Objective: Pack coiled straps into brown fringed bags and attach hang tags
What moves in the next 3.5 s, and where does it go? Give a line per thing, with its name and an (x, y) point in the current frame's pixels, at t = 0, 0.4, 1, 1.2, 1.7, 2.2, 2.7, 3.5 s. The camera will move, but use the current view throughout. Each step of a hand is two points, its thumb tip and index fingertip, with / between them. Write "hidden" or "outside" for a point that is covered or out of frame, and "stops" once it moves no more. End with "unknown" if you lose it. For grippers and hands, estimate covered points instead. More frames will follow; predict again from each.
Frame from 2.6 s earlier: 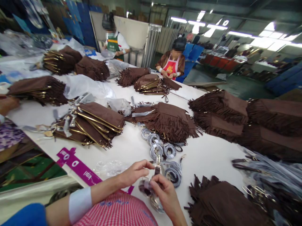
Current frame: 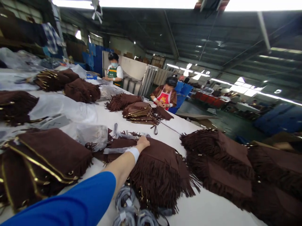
brown fringed bag with gold zipper: (159, 154) (159, 174) outside outside outside outside outside outside
left hand: (151, 144)/(148, 140) (137, 171)/(141, 160) outside outside outside outside outside outside

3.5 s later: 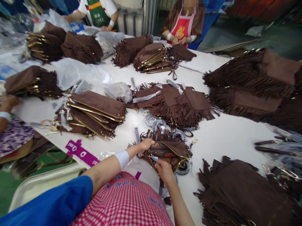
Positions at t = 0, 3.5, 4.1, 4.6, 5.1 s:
brown fringed bag with gold zipper: (169, 151) (165, 166) stops
right hand: (157, 165)/(155, 170) (185, 180)/(183, 169) (156, 174)/(158, 165) (157, 175)/(156, 171) (157, 175)/(155, 173)

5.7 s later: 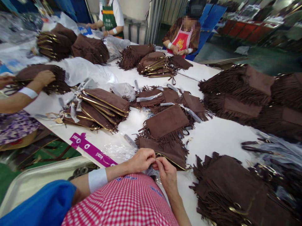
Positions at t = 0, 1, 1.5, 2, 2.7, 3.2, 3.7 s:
left hand: (154, 159)/(153, 162) (150, 151)/(149, 152) (142, 158)/(146, 156) (149, 143)/(151, 145) (151, 149)/(153, 151) (142, 156)/(146, 156) (141, 147)/(146, 148)
right hand: (157, 161)/(154, 163) (151, 171)/(148, 168) (143, 169)/(142, 169) (138, 168)/(143, 171) (166, 159)/(166, 163) (169, 170)/(169, 170) (183, 176)/(182, 173)

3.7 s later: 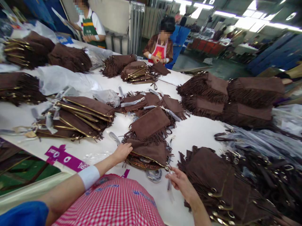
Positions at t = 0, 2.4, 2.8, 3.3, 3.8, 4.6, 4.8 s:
tan hang tag with white string: hidden hidden hidden hidden (132, 118) (169, 173) (174, 190)

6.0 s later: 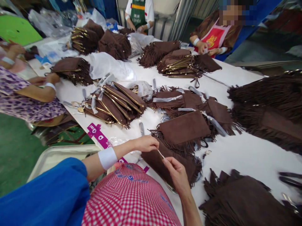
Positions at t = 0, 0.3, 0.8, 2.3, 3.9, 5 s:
brown fringed bag with gold zipper: (175, 162) (169, 160) (169, 157) (176, 172) hidden (180, 167)
tan hang tag with white string: (160, 175) (166, 176) hidden hidden hidden hidden
left hand: (153, 149)/(154, 152) (144, 147)/(143, 148) (160, 148)/(161, 144) (161, 156)/(169, 156) unknown
right hand: (165, 160)/(163, 165) (168, 167)/(165, 167) (174, 163)/(171, 167) (172, 155)/(173, 161) (172, 152)/(172, 158) (176, 143)/(175, 140)

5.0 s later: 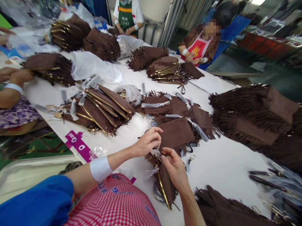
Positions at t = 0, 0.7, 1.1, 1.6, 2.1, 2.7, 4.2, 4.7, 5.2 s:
brown fringed bag with gold zipper: (166, 181) (163, 183) (162, 181) (158, 176) (161, 174) (161, 174) (163, 176) (149, 157) (124, 89)
tan hang tag with white string: hidden hidden hidden (149, 165) (151, 170) hidden (150, 153) hidden hidden
left hand: (159, 144)/(159, 147) (159, 157)/(158, 159) (157, 155)/(156, 156) (152, 147)/(148, 149) (148, 148)/(145, 150) (154, 168)/(164, 170) (151, 153)/(147, 153) (151, 168)/(153, 167) (102, 81)/(103, 80)
right hand: (162, 155)/(161, 150) (161, 154)/(160, 159) unknown

